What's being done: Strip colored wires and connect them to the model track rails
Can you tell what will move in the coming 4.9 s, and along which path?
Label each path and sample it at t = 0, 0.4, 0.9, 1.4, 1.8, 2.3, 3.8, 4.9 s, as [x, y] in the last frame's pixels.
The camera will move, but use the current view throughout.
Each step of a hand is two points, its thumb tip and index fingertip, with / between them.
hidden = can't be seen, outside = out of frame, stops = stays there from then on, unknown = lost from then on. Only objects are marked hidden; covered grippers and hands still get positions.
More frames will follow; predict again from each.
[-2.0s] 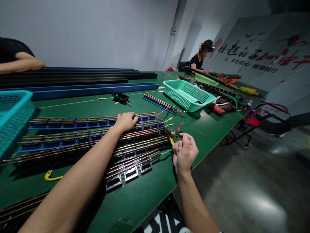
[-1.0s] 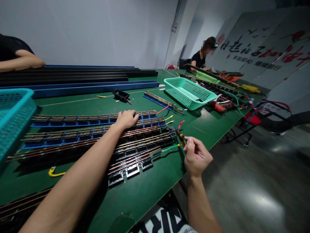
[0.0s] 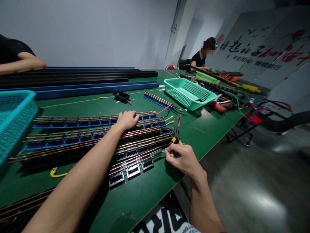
yellow and black pliers: [174, 141] [178, 137] [184, 138] [187, 141] [188, 165] [175, 160] [184, 128] [158, 121]
right hand: [167, 152]/[167, 156] [178, 139]/[176, 141] [197, 133]/[194, 137] [196, 140]/[194, 143] [204, 167]/[200, 172] [176, 167]/[176, 176] [200, 123]/[197, 128] [151, 125]/[153, 130]

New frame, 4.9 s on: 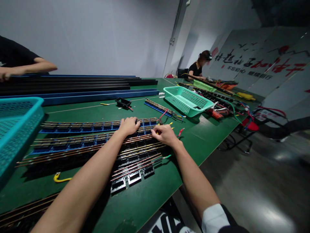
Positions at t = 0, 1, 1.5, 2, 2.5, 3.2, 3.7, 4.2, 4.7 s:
yellow and black pliers: [158, 127] [162, 121] [164, 122] [161, 123] [171, 132] [171, 132] [170, 134] [163, 133] [164, 132]
right hand: [152, 131]/[154, 136] [162, 119]/[161, 124] [165, 116]/[163, 122] [161, 119]/[160, 123] [180, 128]/[176, 131] [176, 127]/[171, 129] [168, 129]/[165, 131] [155, 136]/[157, 144] [156, 135]/[158, 142]

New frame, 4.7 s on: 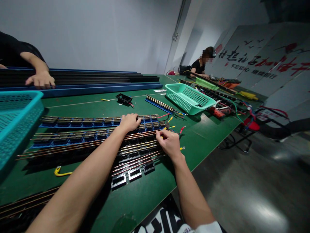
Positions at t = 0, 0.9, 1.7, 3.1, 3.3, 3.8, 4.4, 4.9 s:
yellow and black pliers: [165, 129] [172, 136] [171, 136] [166, 141] [166, 140] [171, 137] [173, 137] [190, 143]
right hand: [157, 132]/[158, 139] [183, 134]/[179, 135] [175, 133]/[173, 141] [157, 148]/[159, 155] [157, 150]/[160, 158] [174, 137]/[170, 138] [187, 133]/[182, 136] [200, 141]/[196, 142]

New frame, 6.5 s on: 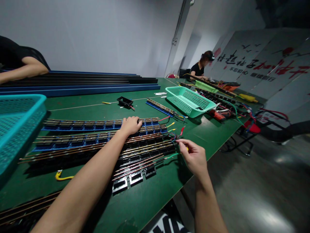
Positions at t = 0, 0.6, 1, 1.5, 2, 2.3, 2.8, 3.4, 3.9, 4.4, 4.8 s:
yellow and black pliers: [178, 142] [186, 143] [190, 160] [186, 170] [179, 165] [176, 170] [182, 164] [176, 128] [167, 122] [160, 128] [162, 128]
right hand: [180, 144]/[177, 145] [198, 136]/[193, 139] [207, 160]/[199, 161] [207, 168]/[196, 172] [183, 166]/[179, 175] [173, 180]/[173, 191] [191, 161]/[186, 160] [186, 121]/[182, 123] [169, 116]/[166, 118] [154, 125]/[157, 132] [157, 123]/[157, 129]

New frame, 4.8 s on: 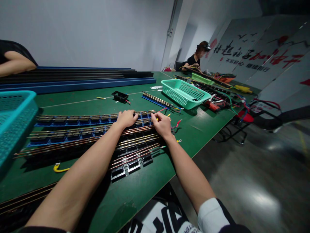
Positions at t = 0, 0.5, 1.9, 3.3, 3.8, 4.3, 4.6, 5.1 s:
yellow and black pliers: [156, 118] hidden [163, 128] [167, 130] [162, 134] [163, 134] [169, 131] [169, 132]

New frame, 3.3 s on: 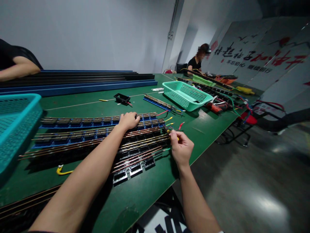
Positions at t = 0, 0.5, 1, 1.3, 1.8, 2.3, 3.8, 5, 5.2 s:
yellow and black pliers: [170, 133] [165, 136] [165, 137] [171, 134] [172, 134] [171, 135] [175, 139] [190, 141] [190, 156]
right hand: [172, 131]/[169, 135] [156, 143]/[155, 148] [158, 143]/[158, 148] [181, 129]/[175, 132] [187, 129]/[181, 133] [179, 132]/[176, 134] [168, 147]/[166, 150] [193, 141]/[191, 142] [204, 157]/[199, 162]

